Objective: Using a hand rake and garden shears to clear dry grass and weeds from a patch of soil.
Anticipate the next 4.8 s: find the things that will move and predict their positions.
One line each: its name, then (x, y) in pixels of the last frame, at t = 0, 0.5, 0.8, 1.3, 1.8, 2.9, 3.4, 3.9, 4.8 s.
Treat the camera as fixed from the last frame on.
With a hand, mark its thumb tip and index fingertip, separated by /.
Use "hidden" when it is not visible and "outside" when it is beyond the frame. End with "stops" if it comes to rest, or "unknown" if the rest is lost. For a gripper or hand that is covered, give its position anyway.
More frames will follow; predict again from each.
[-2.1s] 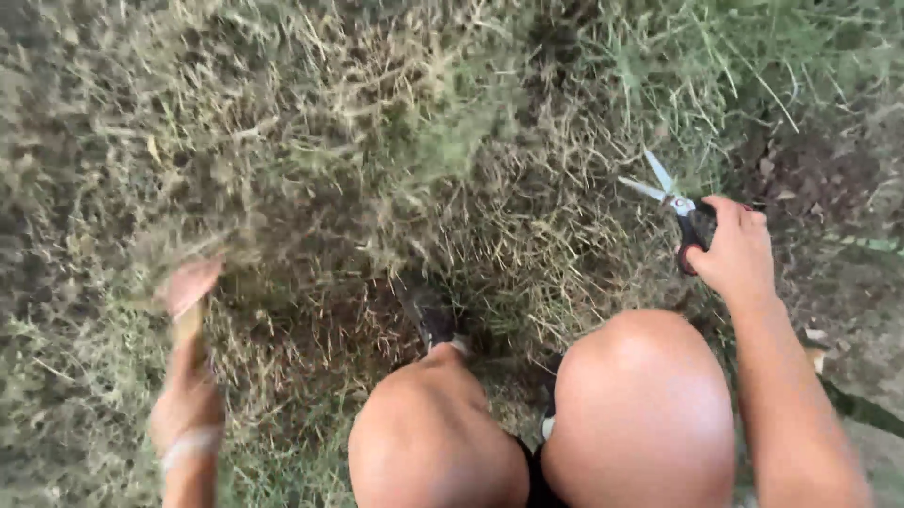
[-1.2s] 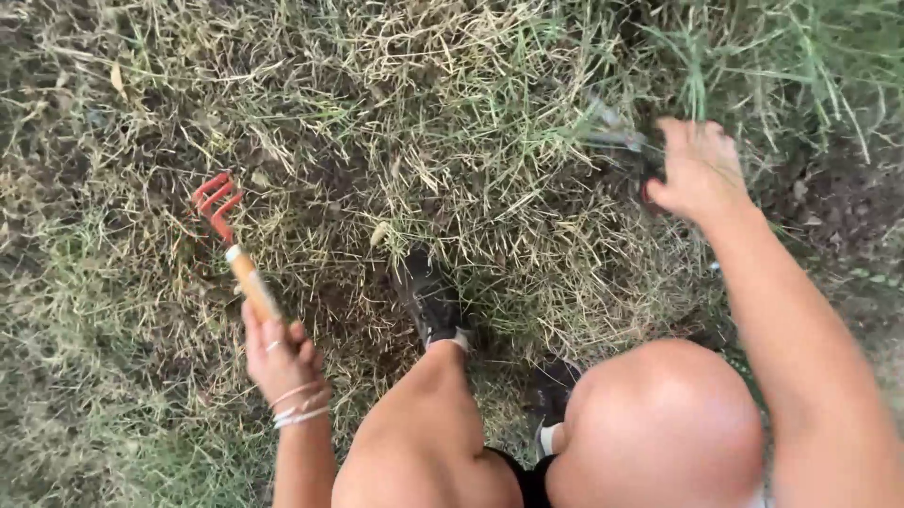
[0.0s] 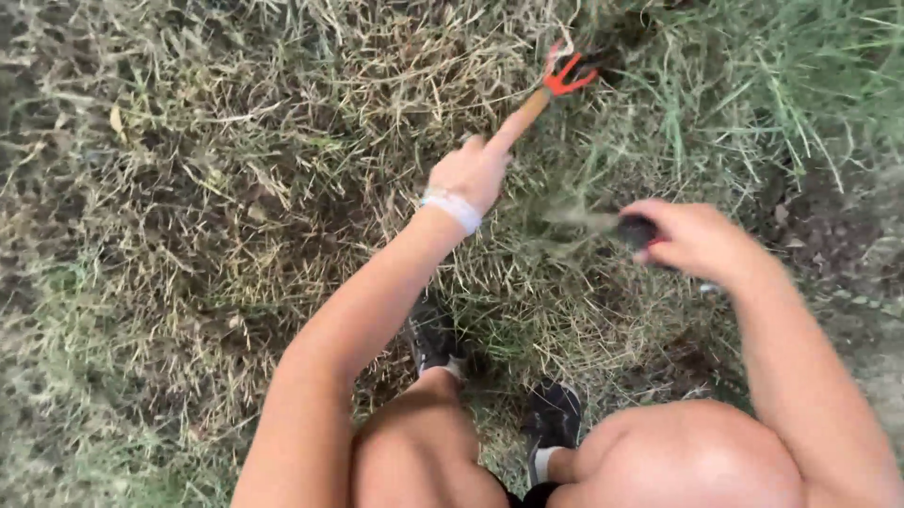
orange hand rake with wooden handle: (535, 102) (274, 253) (137, 297) (190, 228) (207, 216) (169, 376) (178, 319) (182, 285) (184, 243)
scissors with black and red handles: (619, 224) (664, 130) (613, 68) (641, 84) (529, 40) (549, 129) (555, 153) (592, 181) (546, 91)
left hand: (485, 160)/(537, 100) (287, 323)/(269, 293) (202, 341)/(169, 333) (248, 296)/(212, 276) (265, 293)/(228, 268) (212, 393)/(197, 386) (239, 351)/(211, 347) (246, 332)/(213, 324) (242, 299)/(211, 285)
right hand: (640, 251)/(618, 224) (659, 181)/(699, 113) (626, 116)/(653, 43) (643, 140)/(676, 64) (580, 69)/(558, 36) (574, 163)/(570, 108) (582, 193)/(573, 133) (604, 233)/(618, 191) (558, 141)/(573, 68)

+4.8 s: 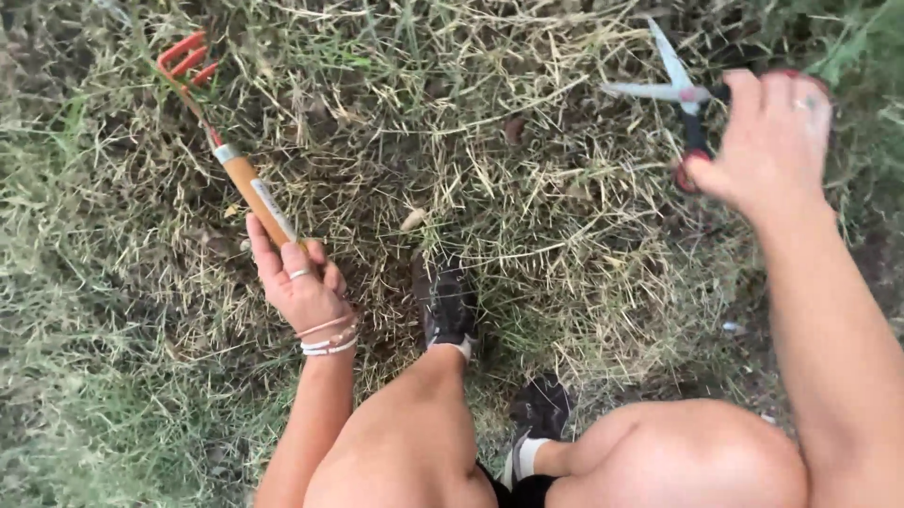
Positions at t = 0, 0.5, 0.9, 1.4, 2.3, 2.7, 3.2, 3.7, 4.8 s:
orange hand rake with wooden handle: (232, 161) (216, 210) outside (473, 383) outside (323, 311) (591, 177) outside (719, 156)
scissors with black and red handles: (692, 97) (550, 231) (513, 363) (796, 347) outside (780, 227) outside (857, 352) outside
left hand: (286, 243)/(250, 217) (277, 288)/(235, 267) outside outside/(421, 461) outside (396, 425)/(354, 343) (559, 327)/(547, 254) (894, 291)/outside (659, 213)/(683, 158)
right hand: (685, 157)/(733, 80) (604, 243)/(575, 204) (537, 421)/(533, 353) (738, 398)/(778, 348) outside (837, 372)/(861, 217) outside (806, 357)/(831, 357) (872, 258)/outside

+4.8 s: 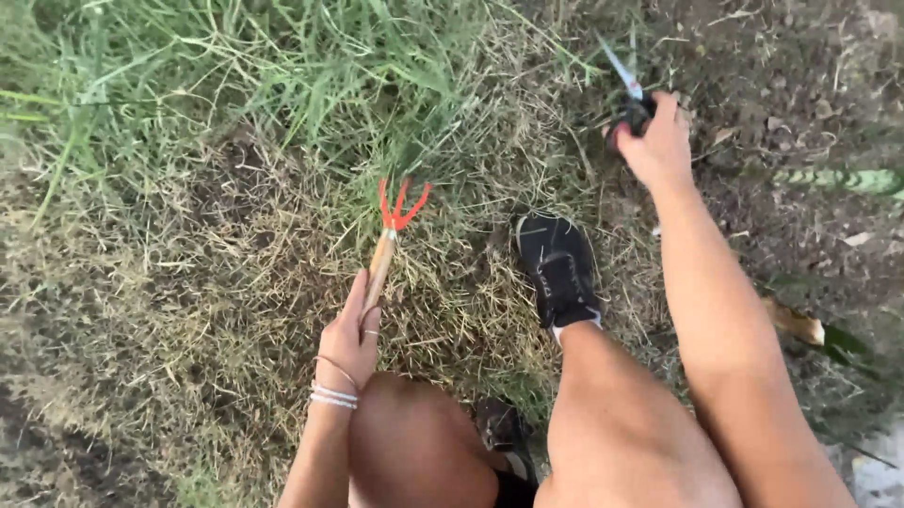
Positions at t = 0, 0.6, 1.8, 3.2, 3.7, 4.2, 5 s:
orange hand rake with wooden handle: (386, 243) (375, 242) (364, 231) (459, 186) (167, 420) (267, 389) (351, 292)
scissors with black and red handles: (636, 95) (596, 132) (472, 86) (625, 173) (574, 142) (559, 131) (513, 155)
left hand: (375, 313)/(362, 271) (368, 317)/(351, 274) (367, 311)/(349, 269) (404, 229)/(452, 192) (211, 472)/(180, 451) (313, 455)/(283, 432) (352, 376)/(330, 337)
right hand: (617, 131)/(655, 95) (611, 181)/(618, 107) (514, 91)/(485, 61) (623, 216)/(645, 166) (601, 176)/(595, 118) (613, 133)/(585, 118) (529, 148)/(526, 148)

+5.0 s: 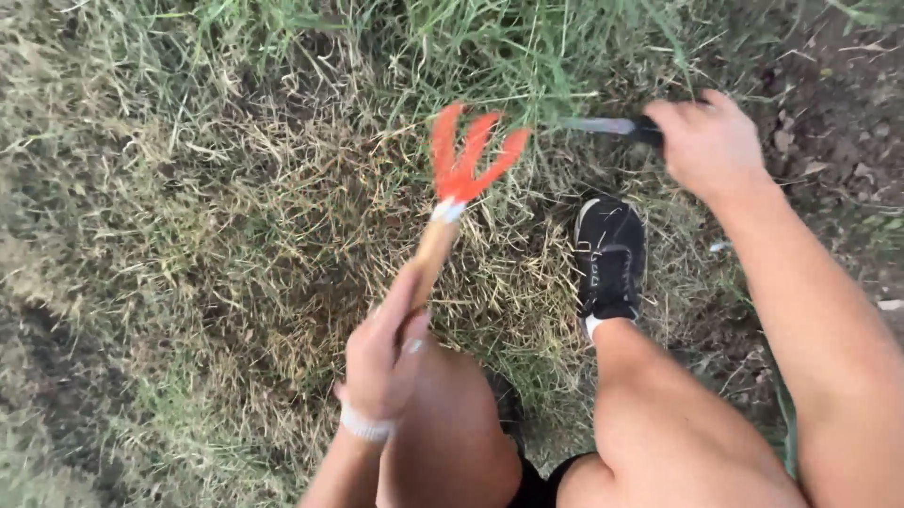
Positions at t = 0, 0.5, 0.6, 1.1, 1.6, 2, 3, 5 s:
orange hand rake with wooden handle: (444, 222) (469, 156) (471, 177) (416, 221) (363, 256) (362, 251) (288, 277) hidden
scissors with black and red handles: (630, 127) (640, 55) (599, 58) (636, 105) (580, 124) (556, 97) (496, 96) (376, 134)
left hand: (421, 312)/(411, 264) (449, 231)/(446, 185) (451, 242)/(448, 199) (396, 285)/(398, 244) (352, 322)/(351, 281) (349, 316)/(348, 277) (295, 341)/(286, 302) unknown
right hand: (652, 124)/(648, 123) (670, 92)/(676, 24) (635, 90)/(627, 18) (662, 146)/(660, 68) (619, 138)/(602, 111) (614, 114)/(602, 91) (536, 128)/(500, 65) (412, 163)/(389, 108)

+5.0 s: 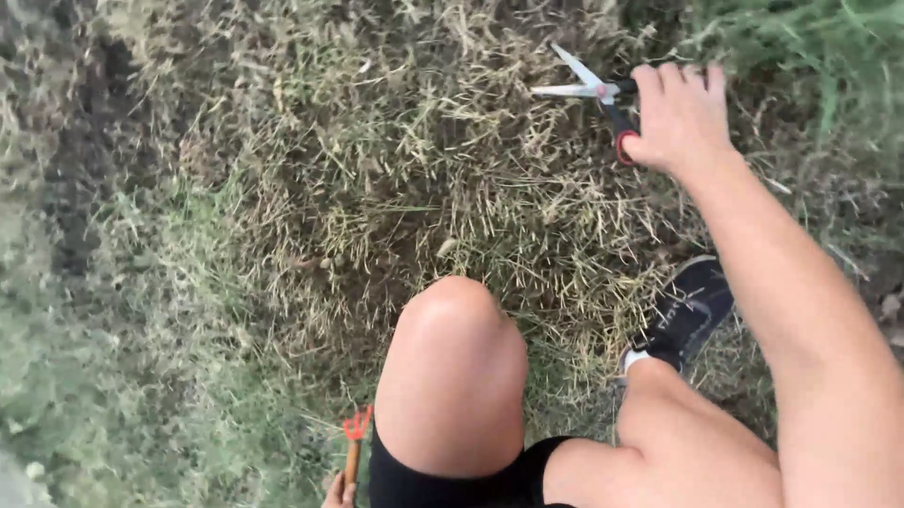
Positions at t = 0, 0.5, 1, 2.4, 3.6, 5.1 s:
orange hand rake with wooden handle: hidden hidden (384, 462) (383, 465) (347, 410) (44, 159)
scissors with black and red handles: (607, 92) (498, 114) (439, 116) (311, 124) (385, 170) (475, 3)
right hand: (623, 138)/(638, 75) (522, 149)/(516, 88) (466, 120)/(465, 109) (337, 147)/(316, 95) (421, 177)/(397, 146) (460, 48)/(494, 12)

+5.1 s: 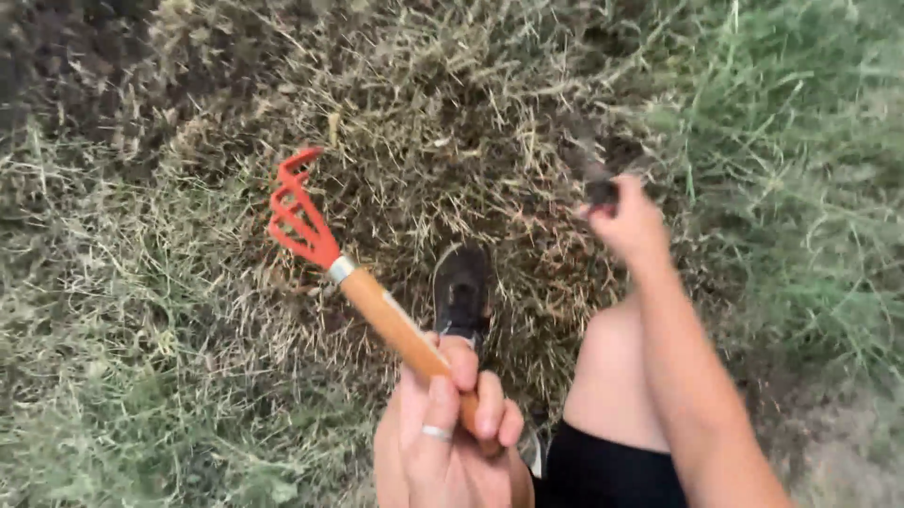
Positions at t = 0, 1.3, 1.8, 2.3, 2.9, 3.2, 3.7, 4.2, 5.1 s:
orange hand rake with wooden handle: (353, 282) (822, 331) outside (763, 350) outside outside outside outside (879, 237)
scissors with black and red handles: (599, 183) outside (752, 453) (714, 450) (854, 336) (849, 383) (836, 405) (818, 368) (827, 415)
left hand: (442, 379)/(442, 353) (796, 345)/(820, 327) (847, 317)/(845, 291) (824, 364)/(813, 341) (894, 455)/(857, 374) outside outside (866, 363)/(833, 298) (849, 346)/(790, 272)
right hand: (579, 211)/(605, 192) outside/(824, 504) (729, 461)/(736, 453) (693, 464)/(715, 459) (845, 361)/(858, 344) (822, 414)/(852, 393) (809, 432)/(839, 414) (820, 404)/(828, 385) (805, 433)/(817, 419)

